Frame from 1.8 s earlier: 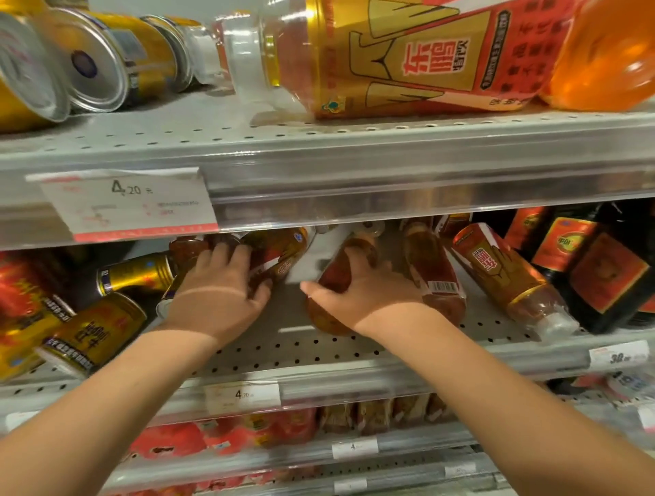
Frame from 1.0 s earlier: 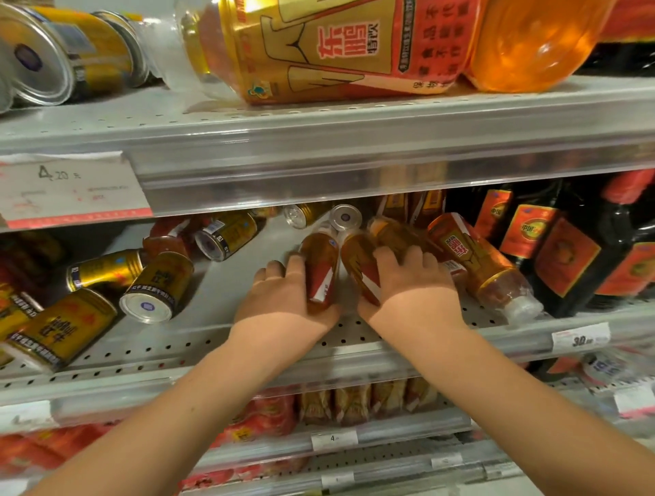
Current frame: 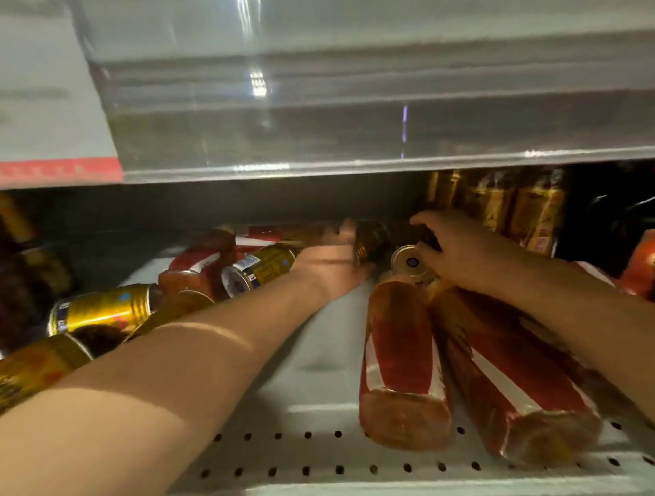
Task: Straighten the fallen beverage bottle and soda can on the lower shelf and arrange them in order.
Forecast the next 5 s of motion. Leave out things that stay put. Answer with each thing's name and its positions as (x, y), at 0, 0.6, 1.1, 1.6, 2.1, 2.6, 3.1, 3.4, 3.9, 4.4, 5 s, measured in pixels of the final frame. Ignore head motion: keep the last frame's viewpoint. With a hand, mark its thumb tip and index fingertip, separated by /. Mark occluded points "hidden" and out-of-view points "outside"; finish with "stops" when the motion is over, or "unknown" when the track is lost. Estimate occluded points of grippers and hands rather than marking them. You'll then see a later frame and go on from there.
gold Red Bull can: (368, 240) (346, 277) (294, 327) (162, 359) (114, 379) stops
gold Red Bull can: (411, 259) (403, 257) (383, 245) (249, 341) (181, 397) stops
gold Red Bull can: (102, 312) (102, 312) (102, 312) (102, 312) (102, 312) (102, 312) (102, 312) (102, 312) (102, 312) (135, 231) (153, 225)
gold Red Bull can: (41, 370) (41, 370) (41, 370) (41, 370) hidden hidden hidden (2, 429) (13, 397) stops
left hand: (372, 263)/(354, 224) (360, 302)/(339, 261) (305, 354)/(282, 287) (183, 398)/(162, 312) (93, 439)/(108, 345) (85, 379)/(115, 332) (75, 343)/(112, 308) (79, 349)/(112, 324) (178, 260)/(176, 248) (150, 249)/(153, 218) (157, 241)/(161, 216)
right hand: (414, 246)/(408, 214) (393, 265)/(396, 229) (368, 262)/(371, 222) (204, 368)/(245, 273) (124, 416)/(208, 319) (116, 328)/(190, 306) (182, 307)/(195, 296) (198, 296)/(208, 289) (253, 259)/(263, 238) (202, 255)/(207, 226) (208, 270)/(216, 241)

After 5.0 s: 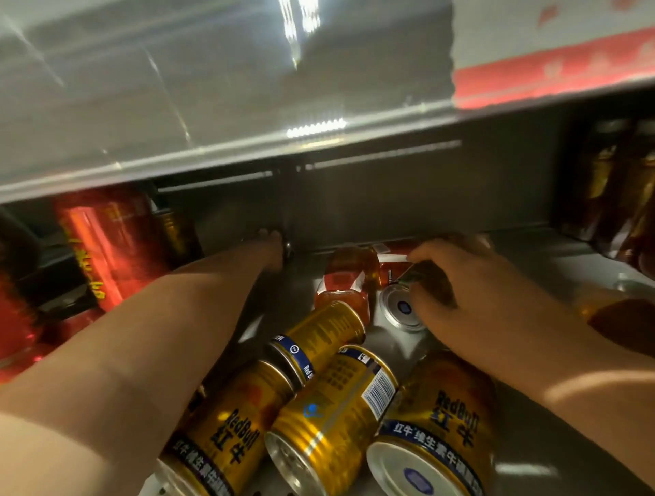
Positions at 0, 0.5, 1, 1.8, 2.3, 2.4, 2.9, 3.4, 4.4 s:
gold Red Bull can: (272, 248) (271, 247) (274, 260) (260, 296) (220, 278) hidden hidden hidden hidden
amber drink bottle with red and gold label: (346, 281) (346, 281) (346, 281) (346, 281) (346, 281) (346, 281) (346, 281) (353, 269) (355, 274)
left hand: (276, 265)/(275, 239) (279, 256)/(264, 238) (274, 277)/(266, 251) (282, 311)/(262, 289) (261, 314)/(247, 298) (262, 313)/(253, 303) (309, 276)/(294, 281) (361, 274)/(339, 278) (382, 274)/(377, 253)
right hand: (399, 287)/(394, 253) (399, 283)/(392, 267) (398, 287)/(390, 278) (401, 299)/(392, 291) (406, 301)/(402, 293) (404, 298)/(405, 295) (420, 292)/(413, 276) (457, 263)/(441, 245) (410, 310)/(411, 282)

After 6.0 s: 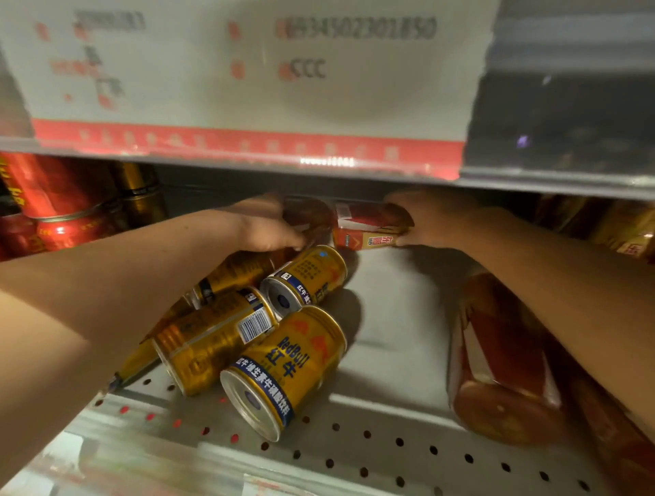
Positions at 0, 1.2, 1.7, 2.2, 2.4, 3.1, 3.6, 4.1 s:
gold Red Bull can: (305, 281) (305, 281) (304, 282) (304, 282) (294, 276) (311, 273) (330, 270) (308, 278)
gold Red Bull can: (233, 276) (233, 276) (233, 276) (233, 276) (233, 276) (201, 272) (215, 265) (198, 269)
amber drink bottle with red and gold label: (307, 220) (410, 266) (387, 269) stops
amber drink bottle with red and gold label: (374, 225) (481, 264) (468, 269) (455, 275) stops
left hand: (306, 246)/(307, 226) (440, 262)/(434, 247) unknown
right hand: (397, 241)/(390, 214) (525, 233)/(494, 211) unknown

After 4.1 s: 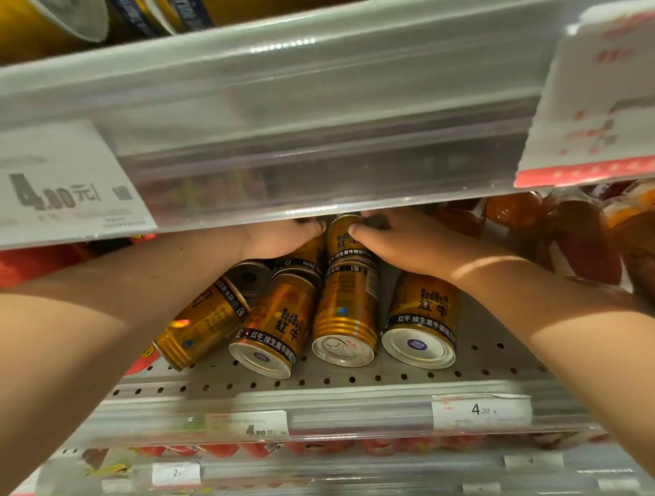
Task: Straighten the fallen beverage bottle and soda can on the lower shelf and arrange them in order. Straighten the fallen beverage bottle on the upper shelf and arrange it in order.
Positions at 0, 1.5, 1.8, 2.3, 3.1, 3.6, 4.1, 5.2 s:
gold Red Bull can: (350, 240) (359, 235) (367, 237) (367, 237) (367, 237) (367, 237) hidden hidden
gold Red Bull can: (302, 256) (313, 263) (311, 256) (311, 256) (311, 256) (311, 256) hidden hidden
Dongpeng drink bottle with clear cap: hidden hidden hidden outside outside outside outside (596, 64)
left hand: (323, 221)/(316, 224) (330, 239)/(328, 225) (331, 248)/(330, 231) (295, 262)/(299, 249) (265, 459)/(240, 397) (281, 466)/(246, 401) unknown
right hand: (348, 224)/(354, 230) (375, 228)/(376, 226) (379, 231)/(376, 235) (412, 255)/(399, 252) (559, 437)/(526, 384) (572, 443)/(525, 376) unknown

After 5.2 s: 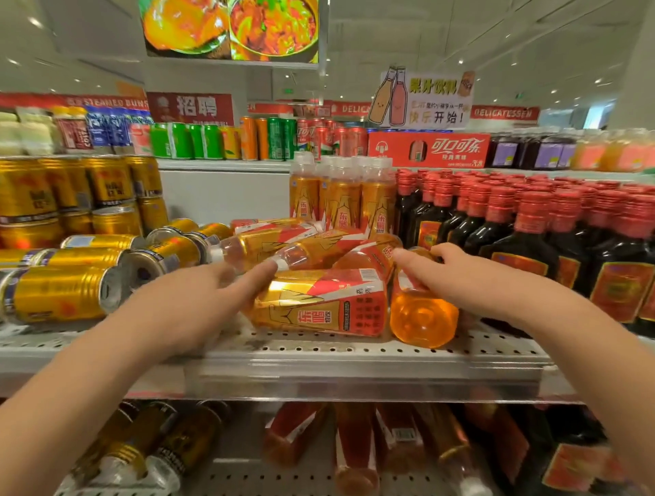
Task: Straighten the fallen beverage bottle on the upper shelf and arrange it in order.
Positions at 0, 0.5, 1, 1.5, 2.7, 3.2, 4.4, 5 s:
Dongpeng drink bottle with clear cap: (312, 302) (329, 285) (373, 260) (382, 255) (439, 249) stops
Dongpeng drink bottle with clear cap: (422, 299) (437, 253) (454, 257) (455, 256) (410, 223) stops
Dongpeng drink bottle with clear cap: (319, 251) (319, 251) (319, 251) (319, 251) (319, 251) (319, 251) (306, 231) (292, 224)
Dongpeng drink bottle with clear cap: (368, 258) (368, 258) (368, 258) hidden hidden hidden (348, 269) (346, 267)
left hand: (274, 258)/(252, 280) (298, 223)/(272, 243) (421, 148)/(377, 167) (408, 249)/(398, 215) (452, 274)/(420, 236) (426, 265)/(424, 232) (310, 209)/(287, 203) (308, 182)/(294, 154)
right hand: (391, 246)/(426, 246) (422, 266)/(459, 214) (428, 297)/(492, 220) (432, 314)/(483, 255) (406, 308)/(451, 304) (438, 310)/(429, 307) (324, 266)/(360, 263) (309, 247)/(345, 247)

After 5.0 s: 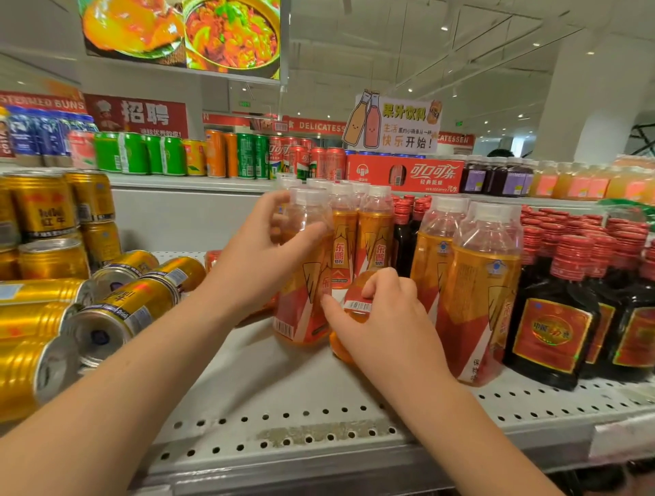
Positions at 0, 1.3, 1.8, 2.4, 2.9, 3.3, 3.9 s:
Dongpeng drink bottle with clear cap: (479, 295) (479, 295) (479, 295) (479, 295) (473, 294) (442, 285) (415, 273)
Dongpeng drink bottle with clear cap: (303, 268) (292, 290) (334, 269) (343, 272) (344, 254) stops
Dongpeng drink bottle with clear cap: (358, 312) (336, 291) (372, 296) (387, 294) (396, 296) (383, 290) (361, 273)
left hand: (327, 220)/(303, 184) (319, 270)/(307, 240) (344, 274)/(332, 247) (354, 288)/(335, 262) (427, 352)/(381, 268) (400, 340)/(374, 279) (368, 310)/(358, 274)
right hand: (324, 296)/(362, 292) (320, 366)/(355, 277) (341, 361)/(391, 280) (493, 349)/(518, 315) (476, 322)/(500, 277) (431, 303)/(445, 288) (388, 318)/(416, 290)

